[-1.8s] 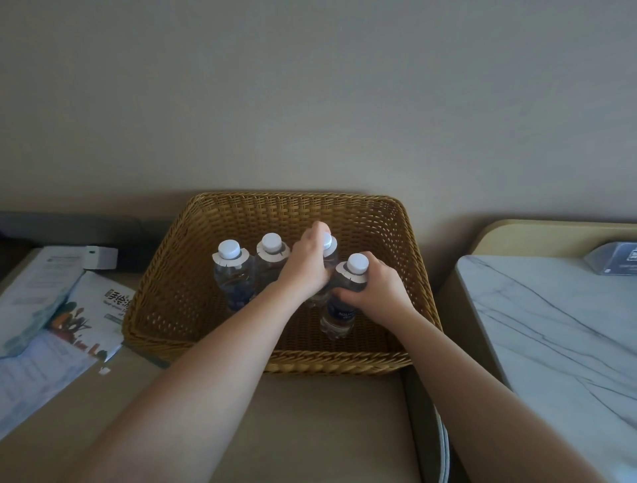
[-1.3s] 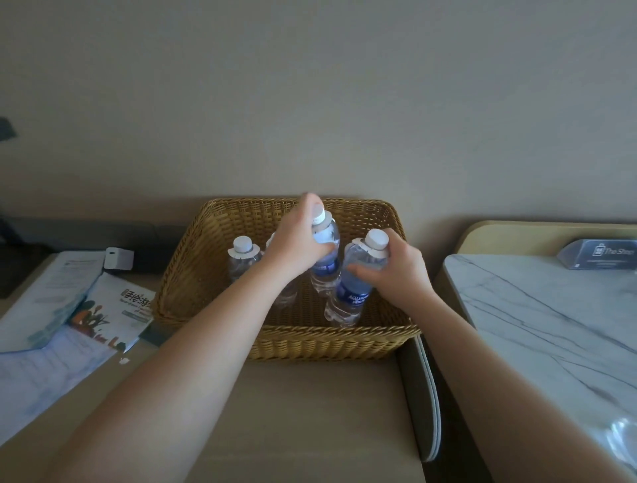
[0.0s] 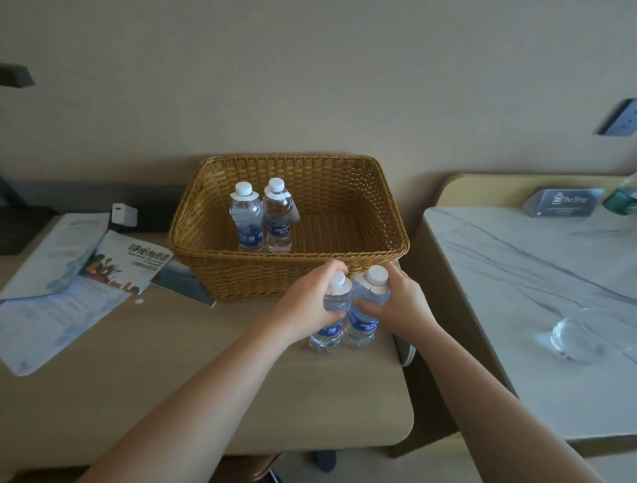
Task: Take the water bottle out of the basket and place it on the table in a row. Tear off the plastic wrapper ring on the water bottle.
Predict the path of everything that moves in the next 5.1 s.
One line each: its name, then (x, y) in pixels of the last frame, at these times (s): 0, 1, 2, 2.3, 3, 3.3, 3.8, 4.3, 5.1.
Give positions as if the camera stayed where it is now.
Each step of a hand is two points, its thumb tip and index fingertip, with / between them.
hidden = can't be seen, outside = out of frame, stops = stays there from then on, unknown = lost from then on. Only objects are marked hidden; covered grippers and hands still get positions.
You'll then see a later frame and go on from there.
clear water bottle with blue label: (248, 219) (249, 219) (238, 204) (208, 180) (197, 304) (203, 314) (204, 317) (196, 318) (172, 325)
clear water bottle with blue label: (278, 216) (278, 216) (261, 199) (237, 170) (235, 301) (253, 312) (250, 315) (219, 319) (219, 319)
white ring-shaped bottle tag: (244, 196) (245, 197) (233, 173) (199, 133) (199, 273) (210, 293) (207, 294) (192, 296) (184, 315)
white ring-shaped bottle tag: (282, 197) (282, 197) (263, 174) (241, 132) (239, 267) (259, 289) (254, 292) (230, 300) (230, 300)
left hand: (345, 311)/(349, 273) (258, 220)/(232, 192) (241, 190)/(226, 166) (210, 163)/(194, 131) (207, 305)/(196, 264) (212, 322)/(201, 284) (211, 321)/(195, 279) (186, 326)/(191, 285) (178, 324)/(179, 284)
right hand: (353, 301)/(368, 280) (280, 219)/(297, 182) (249, 189)/(263, 164) (222, 154)/(237, 115) (216, 288)/(237, 253) (237, 303)/(259, 271) (227, 306)/(268, 264) (190, 316)/(205, 286) (161, 314)/(187, 287)

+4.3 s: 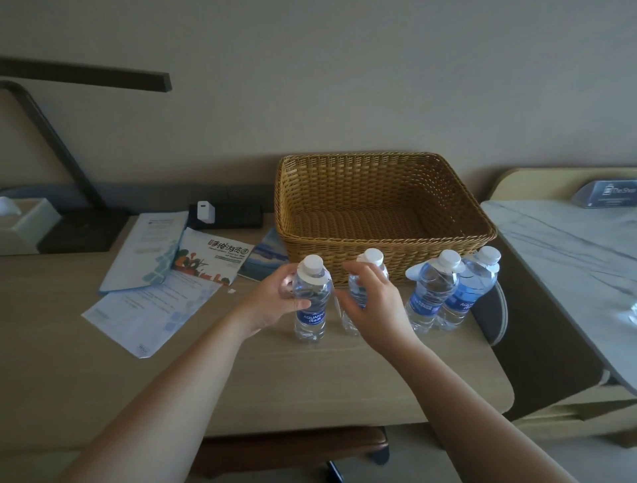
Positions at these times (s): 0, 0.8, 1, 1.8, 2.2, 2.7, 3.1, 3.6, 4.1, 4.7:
white ring-shaped bottle tag: (314, 277) (313, 293) (312, 291) (338, 352) (339, 367) (349, 371) stops
white ring-shaped bottle tag: (373, 268) (373, 268) (373, 268) (373, 268) (373, 268) (373, 268) (373, 268) (380, 277) (386, 274) (400, 331)
left hand: (313, 303)/(309, 267) (312, 300)/(312, 263) (308, 299)/(307, 264) (307, 300)/(302, 266) (312, 298)/(302, 266) (313, 280)/(285, 238) (382, 309)/(367, 266) (384, 294)/(358, 255) (385, 292)/(370, 263) (382, 292)/(365, 266)
right hand: (336, 290)/(343, 263) (297, 291)/(312, 268) (298, 287)/(315, 264) (322, 363)/(329, 335) (328, 371)/(332, 345) (353, 346)/(366, 322) (379, 289)/(395, 266) (373, 285)/(382, 262) (375, 278)/(388, 260) (386, 343)/(396, 319)

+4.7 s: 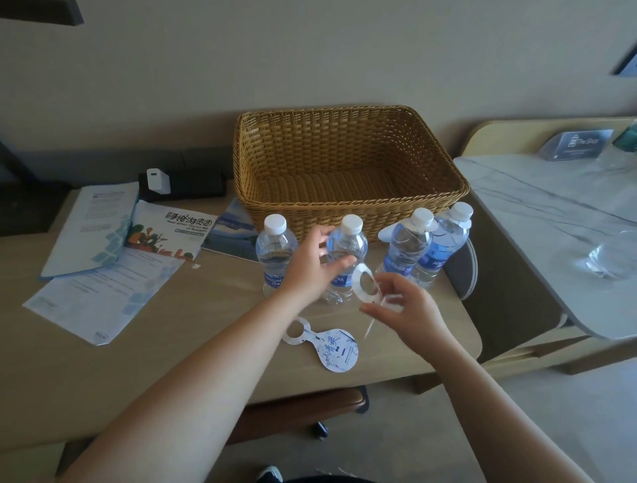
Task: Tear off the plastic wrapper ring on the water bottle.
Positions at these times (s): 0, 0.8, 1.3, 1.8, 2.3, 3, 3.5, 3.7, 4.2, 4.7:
clear water bottle with blue label: (406, 249) (406, 249) (406, 249) (409, 245) (403, 254) (406, 263) stops
white ring-shaped bottle tag: (372, 297) (322, 335) (310, 334) stops
white ring-shaped bottle tag: (408, 227) (408, 227) (408, 227) (408, 227) (408, 227) (409, 246) (408, 251) (408, 245) (410, 261) (310, 333)
left hand: (354, 257)/(336, 231) (355, 257)/(334, 231) (363, 248)/(356, 226) (436, 242)/(396, 227) (431, 247)/(390, 225) (426, 263)/(403, 230) (425, 267)/(404, 233) (418, 269)/(400, 237) (413, 280)/(388, 260) (289, 351)/(264, 333)
right hand: (360, 308)/(369, 283) (316, 338)/(327, 306) (410, 287)/(409, 283) (449, 243)/(444, 245) (460, 241)/(456, 241) (413, 262)/(420, 222) (404, 255)/(413, 231) (407, 250)/(418, 232) (413, 270)/(421, 242) (309, 339)/(313, 317)

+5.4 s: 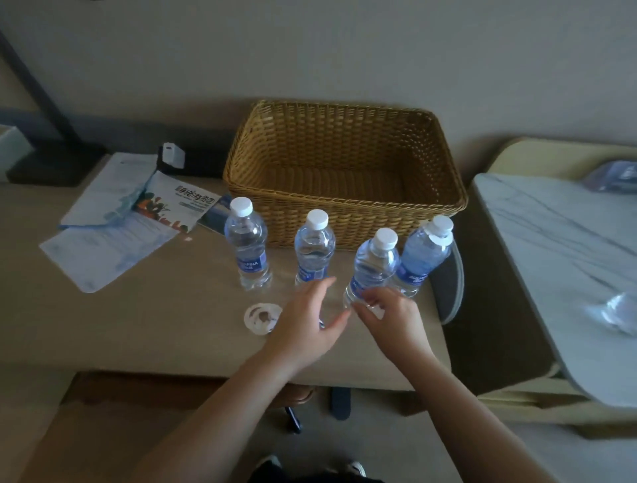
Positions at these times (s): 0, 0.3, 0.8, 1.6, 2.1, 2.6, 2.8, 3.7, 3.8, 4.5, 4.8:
clear water bottle with blue label: (371, 269) (372, 269) (371, 254) stops
clear water bottle with blue label: (421, 257) (421, 257) (421, 257) (440, 266) (439, 269) (433, 271) stops
white ring-shaped bottle tag: (267, 321) (267, 321) (267, 321) (267, 321) (267, 321) (267, 321) (267, 321) (272, 328) (266, 327) (170, 297) (162, 295)
white ring-shaped bottle tag: (271, 320) (271, 320) (271, 320) (271, 320) (271, 320) (271, 320) (271, 320) (275, 327) (269, 326) (174, 296) (165, 293)
white ring-shaped bottle tag: (269, 319) (269, 319) (269, 319) (269, 319) (269, 319) (269, 319) (269, 319) (277, 327) (272, 326) (177, 296) (169, 294)
white ring-shaped bottle tag: (438, 234) (438, 234) (438, 234) (458, 247) (460, 257) (460, 255) (406, 279) (275, 327) (270, 326) (179, 297) (173, 294)
left hand: (351, 310)/(335, 272) (390, 290)/(356, 245) (392, 276)/(347, 244) (460, 275)/(446, 233) (460, 274)/(444, 233) (443, 278)/(422, 237) (391, 299)/(381, 272) (213, 337)/(173, 315) (189, 337)/(142, 320) (175, 339)/(131, 323) (174, 339)/(131, 321)
right hand: (355, 304)/(361, 297) (419, 285)/(428, 299) (448, 236)/(465, 222) (445, 247)/(457, 216) (450, 251)/(466, 221) (447, 253)/(463, 221) (394, 280)/(404, 247) (275, 361)/(270, 318) (268, 359)/(263, 320) (169, 318)/(166, 293) (159, 308)/(157, 282)

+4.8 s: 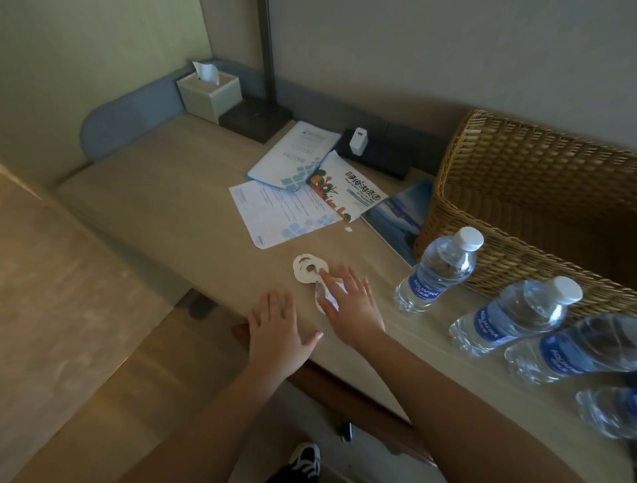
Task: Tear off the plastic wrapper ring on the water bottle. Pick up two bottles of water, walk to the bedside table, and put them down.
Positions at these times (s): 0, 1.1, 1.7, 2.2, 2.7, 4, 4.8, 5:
clear water bottle with blue label: (438, 272) (445, 274) (465, 327) outside hidden hidden hidden hidden
clear water bottle with blue label: (512, 316) (510, 311) (526, 380) outside hidden hidden hidden hidden
left hand: (320, 327)/(286, 290) (478, 285)/(465, 247) (498, 356)/(495, 310) outside unknown
right hand: (321, 293)/(323, 266) (492, 294)/(555, 284) (504, 367)/(575, 355) outside unknown

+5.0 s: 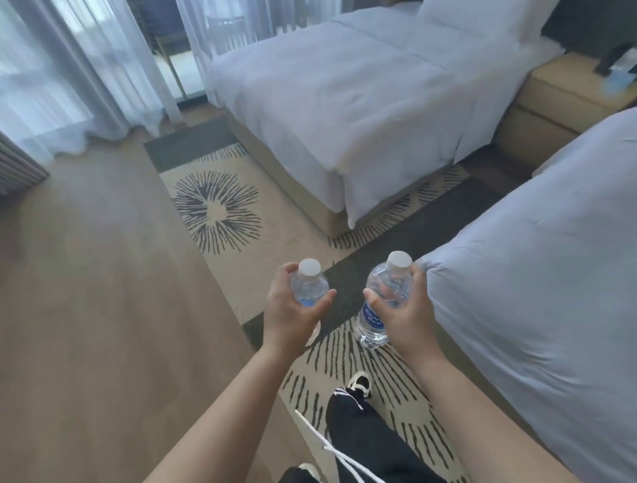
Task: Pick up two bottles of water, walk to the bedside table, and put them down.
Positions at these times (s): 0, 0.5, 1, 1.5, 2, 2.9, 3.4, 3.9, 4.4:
clear water bottle with blue label: (310, 299) (393, 156) (438, 99) (467, 55) (531, 31) (598, 15) (605, 32) (600, 38) (618, 17)
clear water bottle with blue label: (383, 300) (442, 162) (477, 107) (507, 62) (575, 37) (621, 23) (623, 39) (621, 41) (630, 27)
left hand: (334, 292)/(305, 268) (411, 153)/(393, 138) (452, 96)/(440, 86) (480, 55)/(472, 43) (544, 29)/(535, 21) (610, 15)/(602, 10) (614, 34)/(606, 29) (609, 40)/(599, 36) (625, 20)/(616, 13)
right hand: (364, 292)/(394, 264) (427, 159)/(453, 144) (466, 107)/(491, 98) (504, 61)/(526, 61) (569, 36)/(590, 36) (613, 27)/(631, 24) (612, 43)/(625, 43) (608, 45)/(623, 44) outside

